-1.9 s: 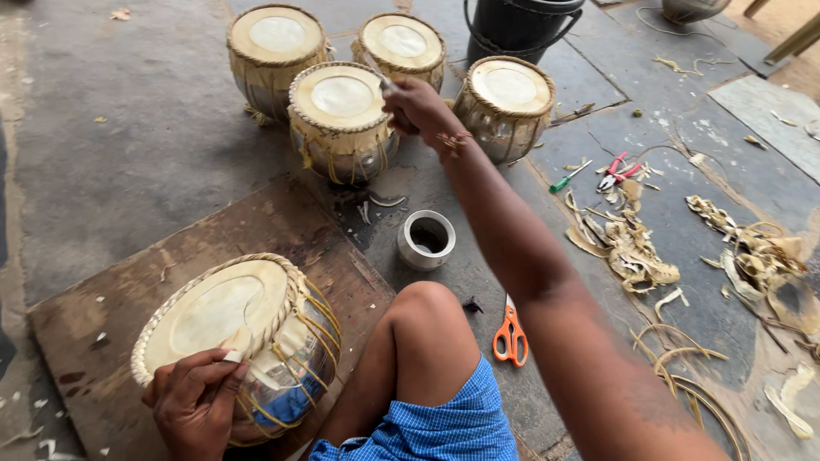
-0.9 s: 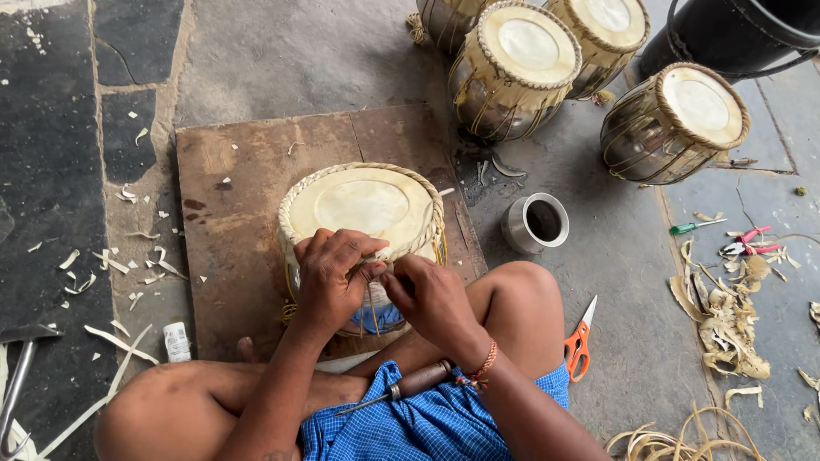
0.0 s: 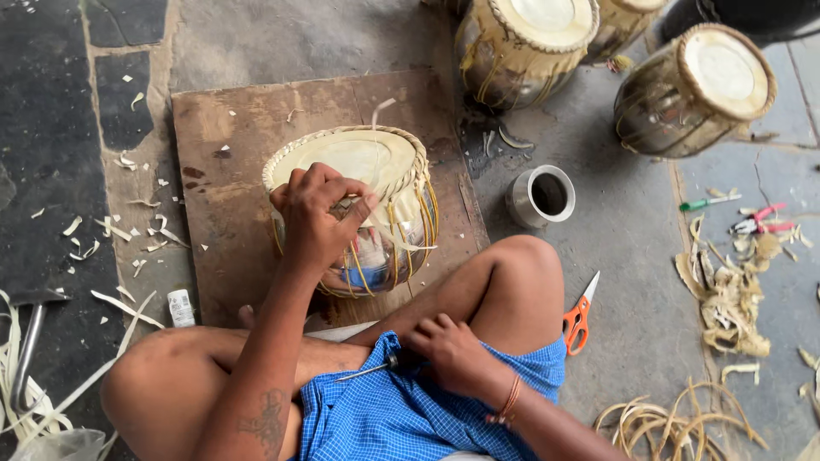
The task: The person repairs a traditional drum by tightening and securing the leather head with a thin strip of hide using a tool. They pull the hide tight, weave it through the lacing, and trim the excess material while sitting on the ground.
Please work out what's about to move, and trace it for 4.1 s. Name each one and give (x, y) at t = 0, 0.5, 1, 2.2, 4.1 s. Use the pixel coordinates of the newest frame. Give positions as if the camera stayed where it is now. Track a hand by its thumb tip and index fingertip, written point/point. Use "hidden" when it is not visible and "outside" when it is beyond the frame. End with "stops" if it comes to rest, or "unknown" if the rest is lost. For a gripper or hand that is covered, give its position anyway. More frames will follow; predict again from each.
awl with dark wooden handle: (404, 360) (429, 244) (420, 237) (403, 255) (405, 308)
thin pale hide strip: (388, 228) (356, 156) (354, 150) (364, 186) hidden
left hand: (374, 206)/(364, 197) (358, 188)/(345, 170) (377, 192)/(342, 168) (371, 195)/(362, 189) unknown
right hand: (420, 354)/(403, 332) (437, 271)/(435, 233) (431, 261)/(426, 224) (392, 280)/(401, 234) (524, 323)/(534, 281)

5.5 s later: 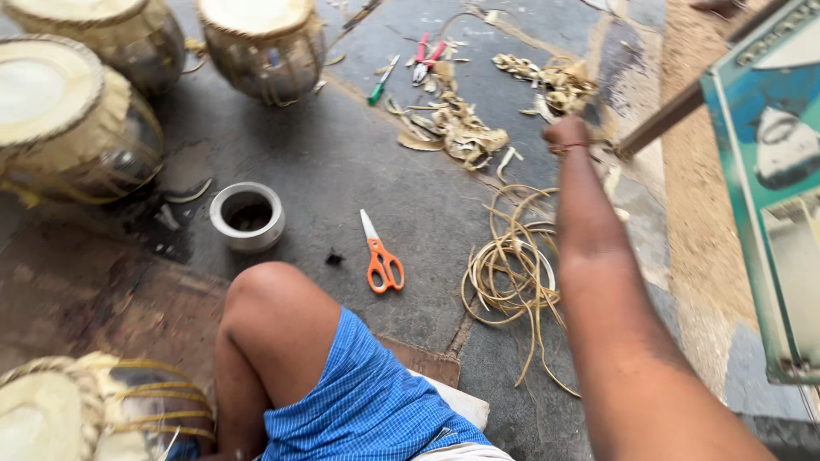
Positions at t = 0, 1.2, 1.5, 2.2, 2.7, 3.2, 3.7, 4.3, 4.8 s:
metal drum with cream hide head and braided rim: (90, 416) outside outside outside outside outside outside outside outside
awl with dark wooden handle: (215, 418) (215, 418) (215, 418) (215, 418) (215, 418) (215, 418) (215, 418) (135, 422) outside
thin pale hide strip: hidden outside outside outside outside outside (58, 460) outside (32, 448)
left hand: (163, 412)/(146, 425) outside outside outside outside outside (74, 454)/outside outside outside
right hand: (541, 126)/(550, 134) outside unknown

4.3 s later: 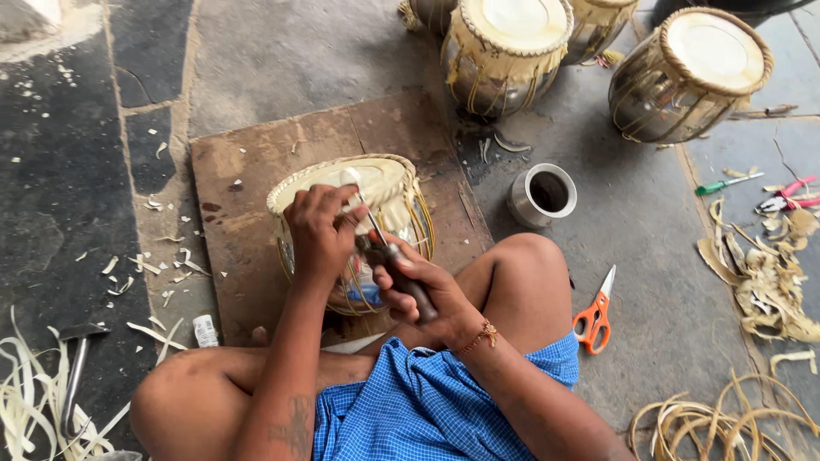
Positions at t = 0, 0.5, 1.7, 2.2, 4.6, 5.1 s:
metal drum with cream hide head and braided rim: (350, 230) (345, 223) (342, 199) (348, 218) hidden hidden
awl with dark wooden handle: (396, 266) (413, 353) (397, 314) (420, 336) (684, 210) (705, 180)
thin pale hide strip: (350, 179) (383, 232) (375, 234) (340, 196) (444, 307) (444, 307)
left hand: (367, 207)/(355, 194) (362, 220)/(362, 215) (370, 216)/(369, 205) (342, 212)/(329, 207) unknown
right hand: (384, 284)/(379, 247) (425, 367)/(401, 353) (404, 258)/(417, 256) (438, 354)/(438, 328) (664, 225)/(691, 208) (670, 200)/(724, 169)

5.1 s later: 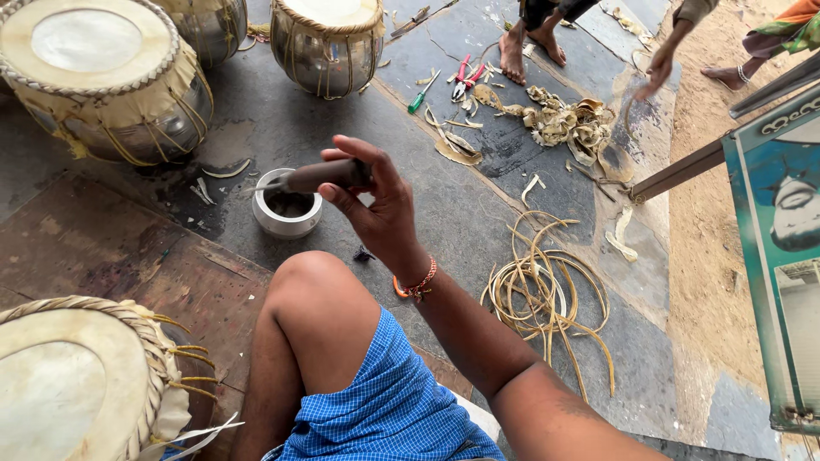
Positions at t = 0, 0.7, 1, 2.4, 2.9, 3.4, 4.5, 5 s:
metal drum with cream hide head and braided rim: hidden outside outside outside (28, 437) (81, 436) outside outside
awl with dark wooden handle: (314, 177) outside outside hidden hidden hidden outside outside
thin pale hide strip: (202, 437) (202, 437) (202, 437) hidden hidden hidden outside outside
right hand: (319, 193)/(335, 143) outside (61, 293)/(47, 239) unknown

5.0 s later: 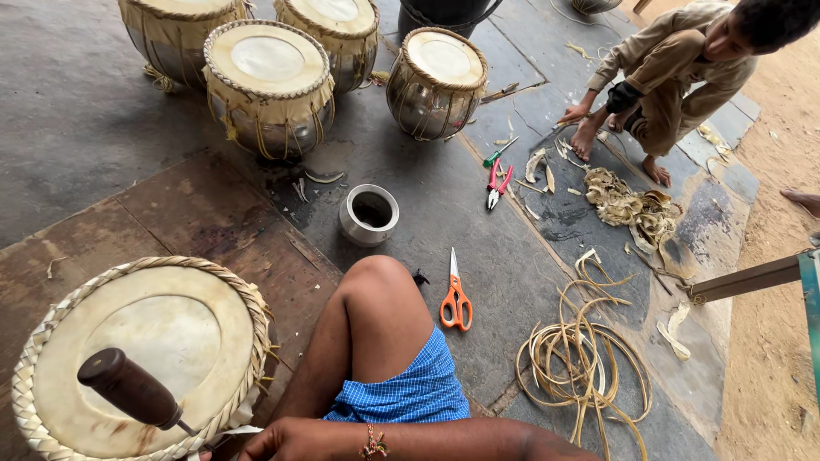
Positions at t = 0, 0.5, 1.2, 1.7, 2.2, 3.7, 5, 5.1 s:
metal drum with cream hide head and braided rim: (141, 361) (141, 361) (141, 361) (141, 361) (141, 361) (95, 326) (127, 333) (125, 327)
awl with dark wooden handle: (136, 392) (136, 392) (136, 392) (136, 392) (136, 392) (84, 345) hidden hidden
thin pale hide strip: (211, 446) outside (198, 433) (196, 431) (198, 430) (201, 402) (191, 388) (207, 390)
left hand: (226, 427)/(221, 417) (223, 450)/(223, 433) (192, 431)/(194, 426) (192, 429)/(190, 426) (193, 429)/(191, 427) (181, 418)/(192, 381) (189, 411)/(171, 392) (194, 411)/(178, 392)
right hand: outside outside/(226, 460) (239, 386)/(227, 379) (236, 405)/(224, 400) (230, 414)/(211, 406) (57, 339)/(31, 289) (199, 389)/(198, 373) (186, 378)/(193, 365)

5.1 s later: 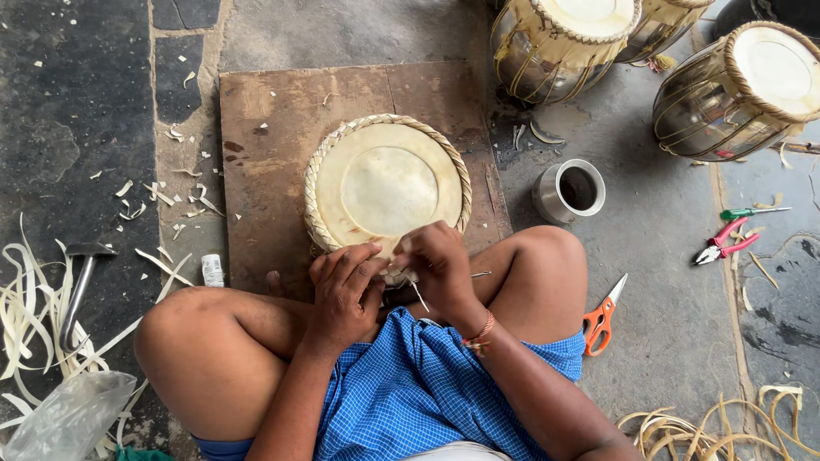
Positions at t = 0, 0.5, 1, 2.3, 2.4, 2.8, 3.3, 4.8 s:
metal drum with cream hide head and braided rim: (388, 192) (384, 187) (379, 193) (369, 204) (369, 206) (365, 205) (350, 196) (367, 197)
awl with dark wooden handle: hidden hidden hidden (598, 176) (625, 154) (487, 184) (397, 179) (358, 211)
thin pale hide strip: (401, 274) (408, 263) (409, 292) (409, 292) (409, 292) (409, 292) (409, 292) (368, 316)
left hand: (383, 282)/(384, 261) (394, 266)/(384, 261) (398, 274)/(388, 262) (388, 267)/(383, 258) (385, 266)/(381, 262) (381, 258)/(377, 258) (369, 228)/(363, 236) (359, 294)/(361, 301)
right hand: (396, 255)/(405, 249) (391, 249)/(398, 245) (440, 276)/(449, 257) (603, 172)/(610, 159) (627, 152)/(634, 146) (508, 140)/(514, 123) (375, 100)/(363, 114) (376, 328)/(373, 336)

